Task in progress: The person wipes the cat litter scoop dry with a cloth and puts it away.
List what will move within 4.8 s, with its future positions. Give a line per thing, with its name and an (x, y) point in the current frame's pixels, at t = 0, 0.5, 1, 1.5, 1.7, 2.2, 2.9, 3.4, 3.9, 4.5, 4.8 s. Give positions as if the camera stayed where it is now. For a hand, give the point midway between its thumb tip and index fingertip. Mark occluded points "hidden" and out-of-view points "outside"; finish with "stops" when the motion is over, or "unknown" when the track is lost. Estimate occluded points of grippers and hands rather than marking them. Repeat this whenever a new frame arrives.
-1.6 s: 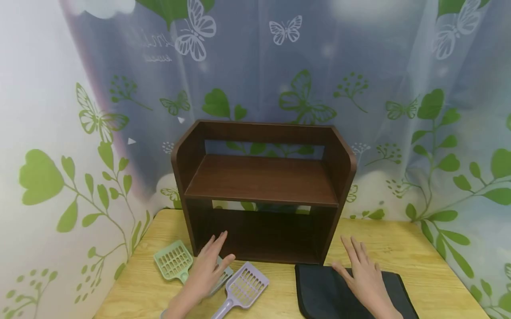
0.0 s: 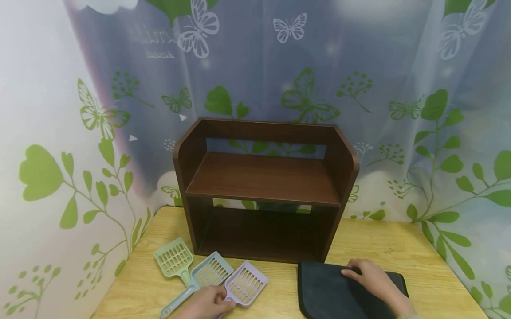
purple litter scoop: (241, 288) (242, 284) (242, 264) (247, 254) (252, 253) (260, 248) (276, 258) (287, 265) (281, 261) stops
dark gray cloth: (350, 292) (352, 288) (361, 274) (362, 272) (361, 270) (357, 267) (350, 266) (341, 263) (331, 260) (340, 260) (336, 259)
left hand: (232, 298) (235, 287) (237, 271) (241, 264) (244, 263) (251, 258) (262, 258) (273, 264) (279, 257) stops
right hand: (338, 268) (352, 258) (369, 242) (370, 240) (370, 243) (371, 237) (336, 232) (299, 236) (281, 249) (295, 243) (289, 243)

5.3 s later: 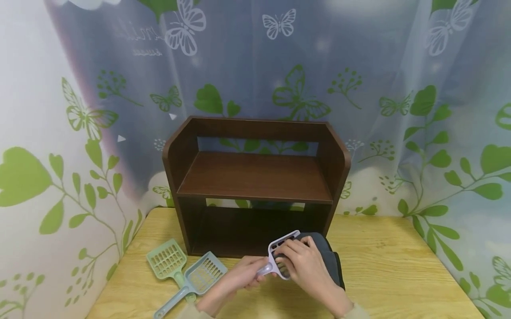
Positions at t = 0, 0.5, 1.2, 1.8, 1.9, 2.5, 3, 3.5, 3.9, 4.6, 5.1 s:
purple litter scoop: (275, 260) (277, 255) (283, 264) (274, 247) (275, 246) (278, 244) (283, 250) (287, 259) (283, 252) (289, 268) (289, 279)
dark gray cloth: (326, 257) (324, 251) (335, 256) (317, 284) (314, 281) (302, 276) (303, 274) (308, 279) (309, 280) (321, 272) (327, 279)
left hand: (272, 258) (267, 255) (270, 263) (261, 249) (262, 250) (265, 251) (268, 258) (269, 262) (267, 257) (271, 268) (269, 273)
right hand: (276, 252) (287, 258) (293, 240) (307, 241) (310, 237) (313, 229) (308, 221) (309, 222) (313, 233) (307, 225) (286, 245)

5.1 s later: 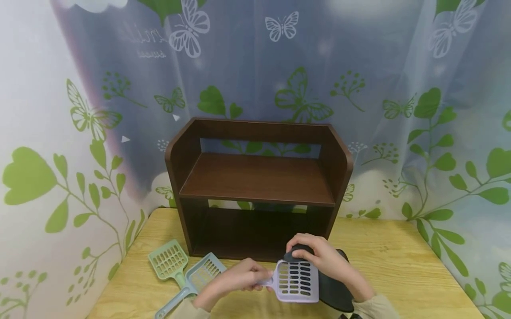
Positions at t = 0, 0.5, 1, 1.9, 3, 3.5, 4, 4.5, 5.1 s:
purple litter scoop: (290, 282) (289, 285) (283, 276) (275, 241) (276, 234) (272, 245) (260, 244) (239, 217) (225, 173)
dark gray cloth: (328, 282) (327, 267) (327, 279) (295, 271) (281, 279) (294, 273) (301, 272) (306, 271) (306, 272)
left hand: (270, 275) (270, 278) (265, 271) (262, 250) (266, 246) (259, 255) (245, 255) (227, 230) (215, 186)
right hand: (288, 247) (274, 253) (293, 239) (309, 228) (297, 236) (309, 227) stops

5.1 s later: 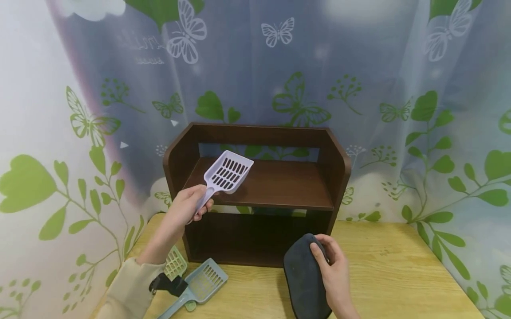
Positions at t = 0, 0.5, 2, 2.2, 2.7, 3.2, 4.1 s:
purple litter scoop: (224, 177) (217, 168) stops
dark gray cloth: (305, 276) (306, 278) (305, 280) (304, 279) (300, 278) (297, 278) (294, 278)
left hand: (213, 191) (208, 174) (204, 172) (199, 175) (183, 204) (175, 254) (181, 289)
right hand: (309, 234) (310, 235) (309, 238) (307, 237) (303, 237) (300, 237) (296, 238)

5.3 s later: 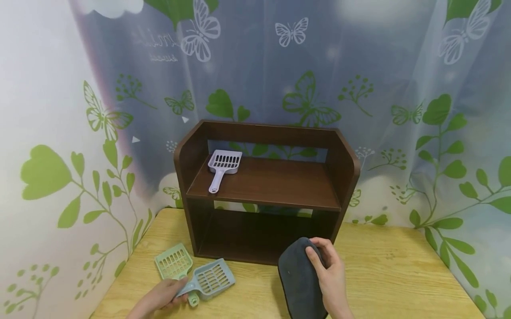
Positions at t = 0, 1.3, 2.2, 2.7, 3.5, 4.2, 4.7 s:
light blue litter scoop: (208, 280) (270, 264) (276, 261) (275, 261) (275, 258) (275, 256) (272, 255)
dark gray cloth: (301, 279) (306, 278) (317, 265) (316, 259) (319, 253) (320, 253) (314, 252)
left hand: (191, 282) (254, 265) (266, 260) (268, 259) (276, 258) (271, 256) (268, 257)
right hand: (305, 238) (303, 231) (318, 222) (287, 235) (276, 246) (281, 236) (275, 255)

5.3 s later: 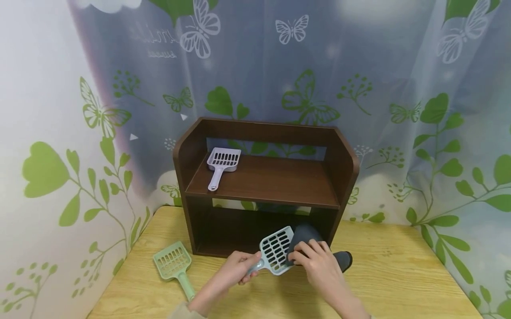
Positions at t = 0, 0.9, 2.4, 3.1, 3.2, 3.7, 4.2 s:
light blue litter scoop: (272, 254) (277, 261) (287, 258) (278, 248) (279, 248) (287, 267) (284, 282)
dark gray cloth: (314, 245) (322, 266) (302, 279) (301, 277) (299, 279) (314, 279) (322, 280)
left hand: (263, 255) (265, 260) (272, 260) (266, 252) (267, 252) (268, 265) (264, 274)
right hand: (290, 254) (289, 237) (311, 223) (312, 230) (313, 233) (309, 228) (290, 245)

